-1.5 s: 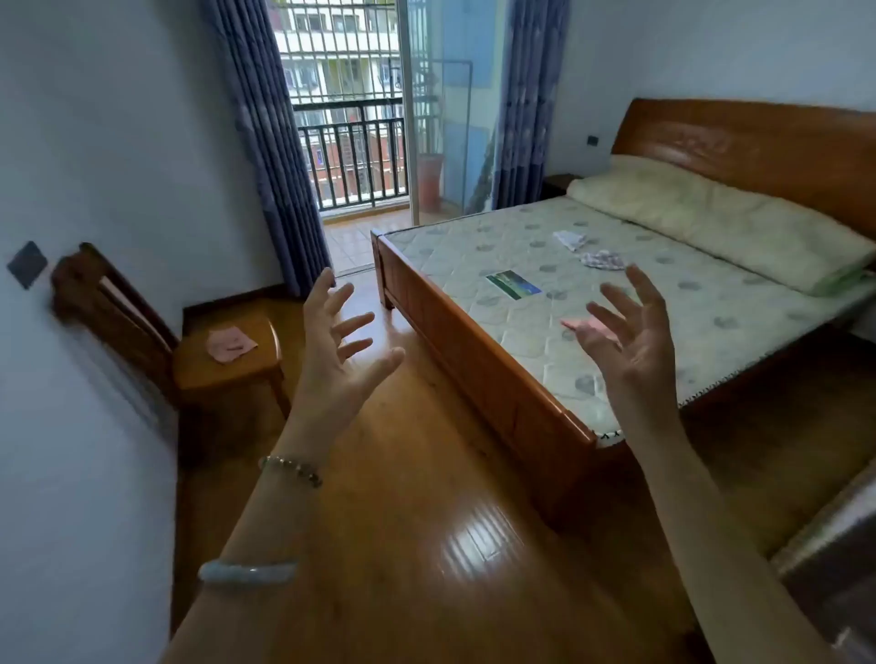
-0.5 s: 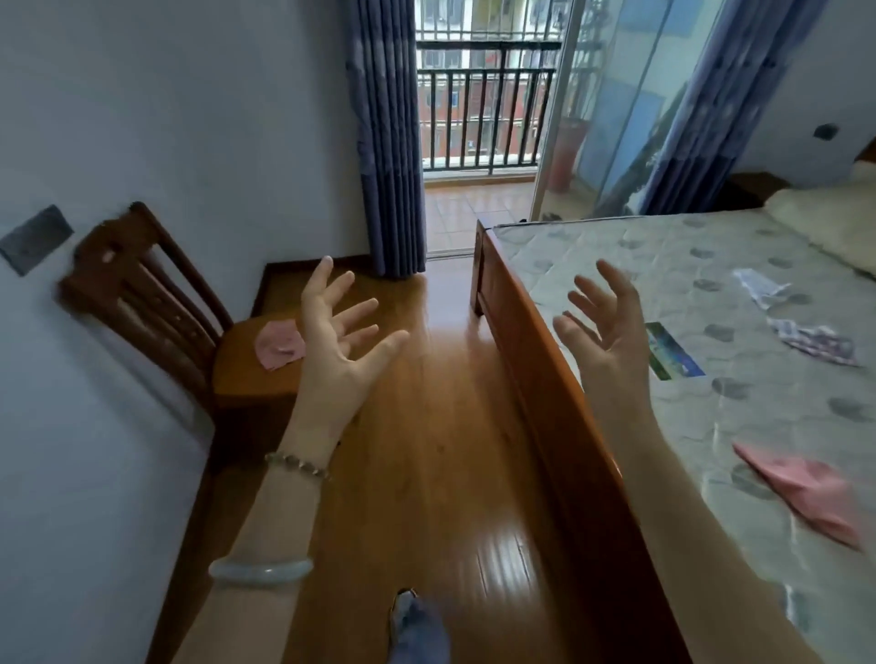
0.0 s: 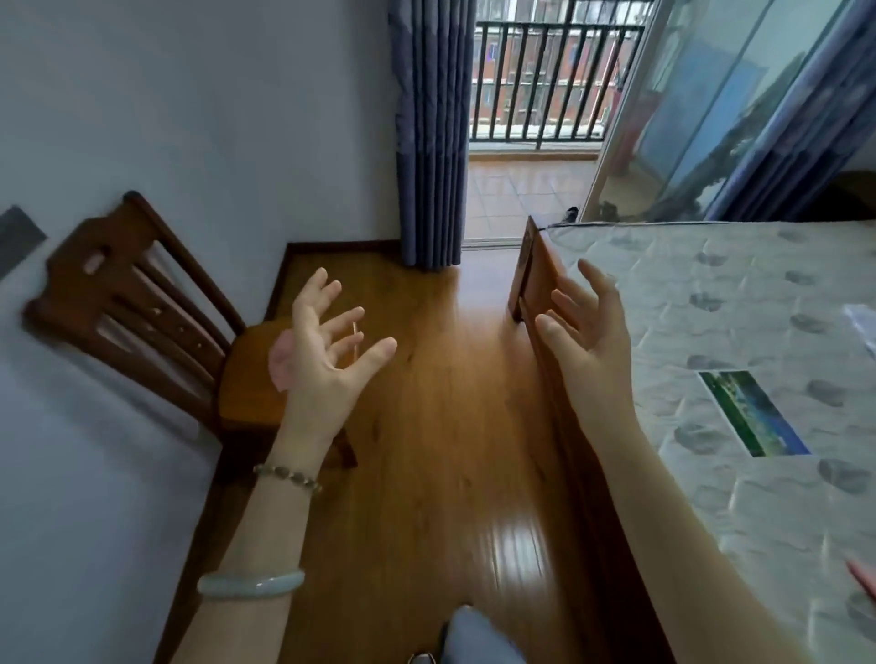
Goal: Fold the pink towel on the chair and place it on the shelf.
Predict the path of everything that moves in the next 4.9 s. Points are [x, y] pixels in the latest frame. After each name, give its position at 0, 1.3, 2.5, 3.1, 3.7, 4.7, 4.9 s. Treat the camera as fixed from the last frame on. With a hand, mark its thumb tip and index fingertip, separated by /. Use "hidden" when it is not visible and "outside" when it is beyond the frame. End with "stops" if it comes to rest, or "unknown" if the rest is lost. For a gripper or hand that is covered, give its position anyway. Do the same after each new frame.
dusty pink towel: [282, 360] [282, 360] [282, 360] [292, 356] [280, 329] [274, 347] [302, 358]
left hand: [394, 334]/[331, 262] [297, 163]/[260, 146] [288, 335]/[266, 343] [305, 373]/[298, 373] [267, 360]/[259, 360] [302, 384]/[306, 389] [334, 392]/[339, 395]
right hand: [542, 312]/[577, 258] [349, 140]/[351, 117] [283, 312]/[270, 308] [311, 340]/[300, 344] [277, 305]/[275, 308] [318, 317]/[313, 327] [345, 329]/[343, 338]

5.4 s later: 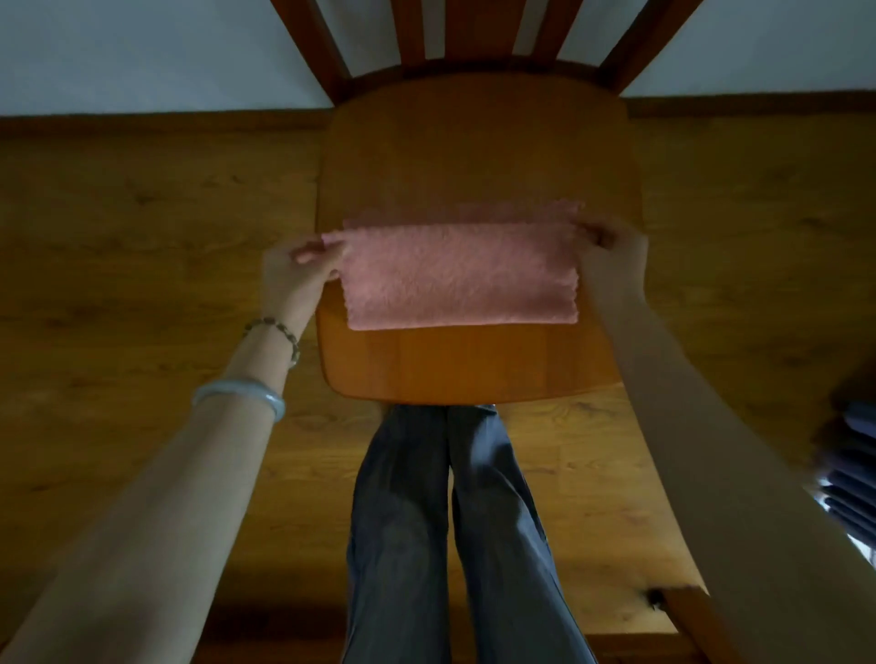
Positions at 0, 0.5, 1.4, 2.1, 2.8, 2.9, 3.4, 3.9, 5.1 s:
dusty pink towel: [460, 270] [449, 255] [454, 247] [500, 258] [519, 254] [521, 252] [514, 253] [490, 283] hidden
left hand: [346, 249]/[340, 251] [371, 219]/[331, 195] [367, 275]/[346, 273] [423, 275]/[428, 247] [486, 260]/[450, 238] [482, 255]/[437, 226] [511, 285]/[494, 227] [460, 282]/[461, 271] unknown
right hand: [577, 243]/[565, 221] [539, 207]/[552, 183] [458, 289]/[438, 257] [521, 241]/[522, 221] [580, 250]/[595, 232] [573, 242]/[586, 215] [520, 271]/[529, 229] [509, 289]/[507, 282] unknown

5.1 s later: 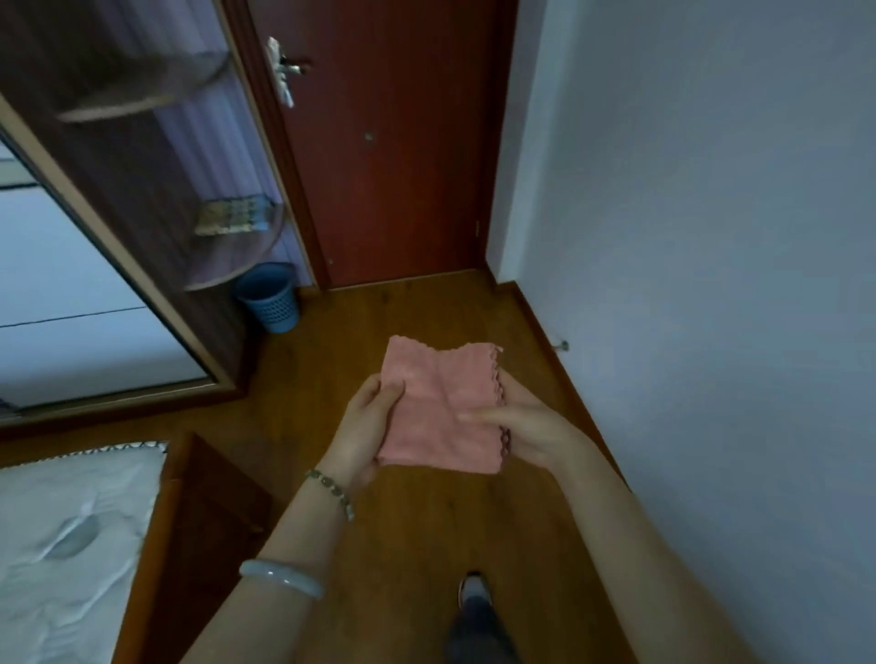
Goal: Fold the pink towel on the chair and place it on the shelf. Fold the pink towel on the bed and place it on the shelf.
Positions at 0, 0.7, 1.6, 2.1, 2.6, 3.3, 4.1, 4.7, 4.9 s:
dusty pink towel: [441, 405] [336, 237] [231, 210] [210, 246] [207, 249] [207, 249] hidden hidden hidden
left hand: [403, 374]/[406, 372] [308, 244]/[309, 246] [217, 224]/[216, 222] [198, 257]/[192, 270] [186, 243]/[176, 255] [96, 219]/[72, 242] outside outside outside
right hand: [452, 418]/[453, 369] [350, 226]/[344, 210] [247, 205]/[236, 200] [228, 235]/[226, 229] [228, 224]/[221, 224] [119, 208]/[97, 203] outside outside outside

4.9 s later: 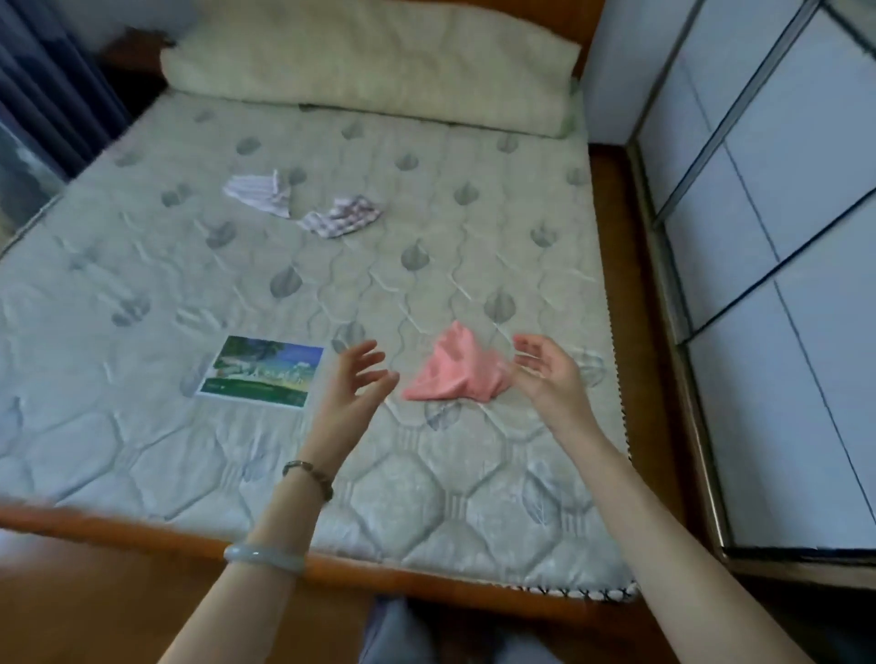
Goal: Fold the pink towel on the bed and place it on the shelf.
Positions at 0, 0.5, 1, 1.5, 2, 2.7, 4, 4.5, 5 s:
bright salmon pink towel: [458, 368] [458, 368] [460, 367] [460, 361] [453, 262] [446, 368] [444, 402] [444, 390] [440, 414]
left hand: [400, 375]/[376, 345] [416, 366]/[416, 349] [425, 394]/[419, 381] [410, 372]/[402, 379] [379, 232]/[384, 225] [385, 412]/[390, 406] [383, 399]/[378, 404] [378, 387]/[377, 379] [384, 378]/[377, 372]
right hand: [497, 365]/[511, 339] [501, 344]/[496, 328] [495, 365]/[501, 367] [505, 355]/[508, 354] [534, 247]/[527, 238] [519, 415]/[505, 407] [501, 401]/[505, 398] [516, 396]/[510, 388] [503, 388]/[503, 384]

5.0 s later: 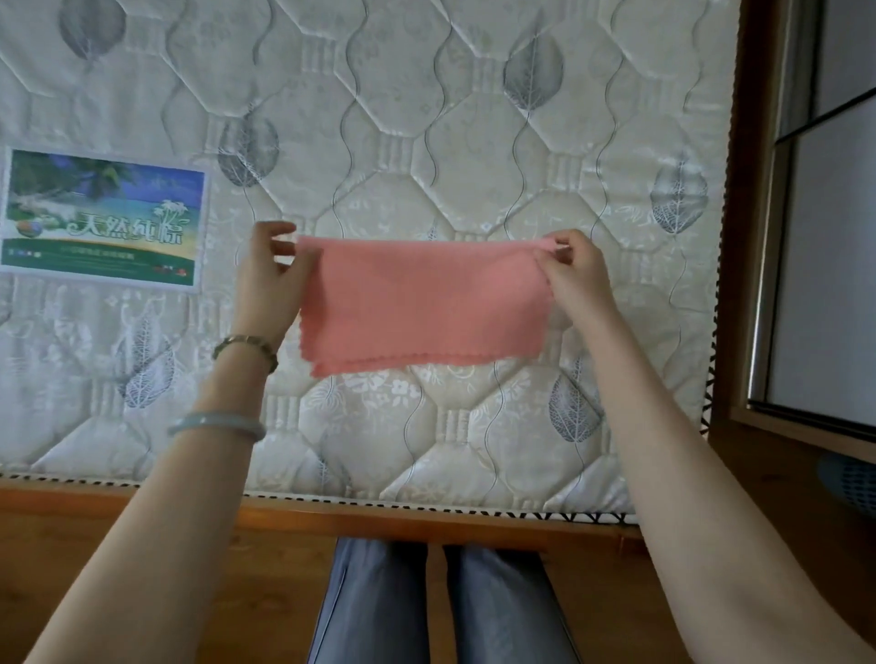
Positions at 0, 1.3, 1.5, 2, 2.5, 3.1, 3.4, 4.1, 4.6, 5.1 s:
bright salmon pink towel: [426, 301] [433, 294] [433, 296] [437, 303] [438, 301] [372, 294] [371, 297] [376, 295] [380, 304] [549, 373]
left hand: [311, 244]/[297, 229] [350, 334]/[353, 330] [349, 347]/[347, 341] [428, 320]/[410, 282] [441, 291]/[407, 265] [333, 292]/[333, 279] [329, 277]/[314, 265] [384, 337]/[357, 260] [356, 293]/[352, 311] [512, 345]/[516, 332]
right hand: [541, 252]/[540, 242] [505, 337]/[505, 334] [517, 346]/[518, 342] [524, 309]/[530, 305] [501, 309]/[512, 301] [383, 309]/[379, 284] [411, 314]/[397, 274] [390, 310]/[398, 265] [403, 296]/[409, 302] [584, 378]/[580, 357]

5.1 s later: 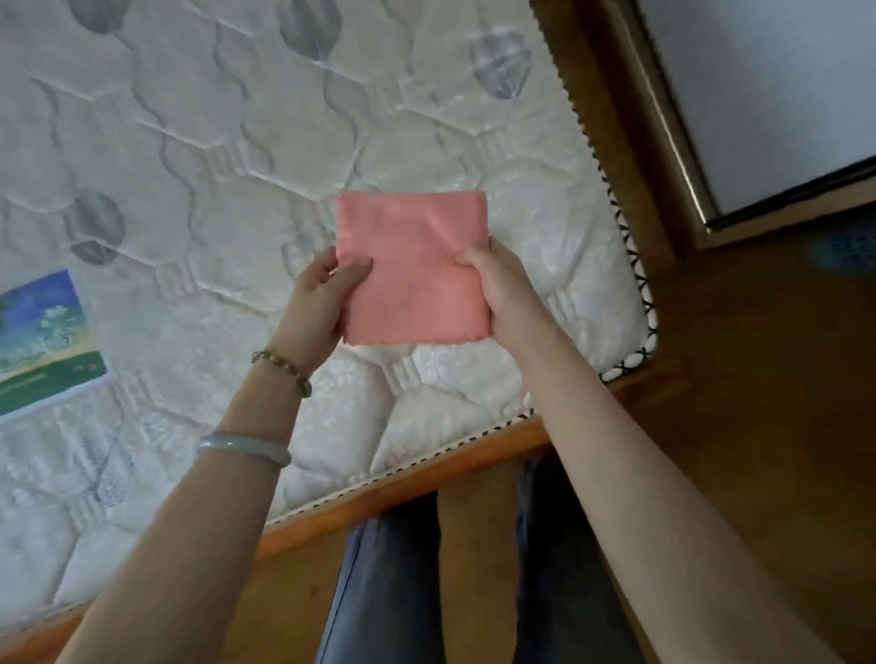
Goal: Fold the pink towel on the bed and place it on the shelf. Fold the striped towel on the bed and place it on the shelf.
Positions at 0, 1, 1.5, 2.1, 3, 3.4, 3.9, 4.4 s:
bright salmon pink towel: [413, 268] outside outside outside outside outside hidden hidden
left hand: [371, 262]/[378, 251] outside outside outside outside outside unknown
right hand: [457, 259]/[448, 243] outside outside outside outside outside unknown

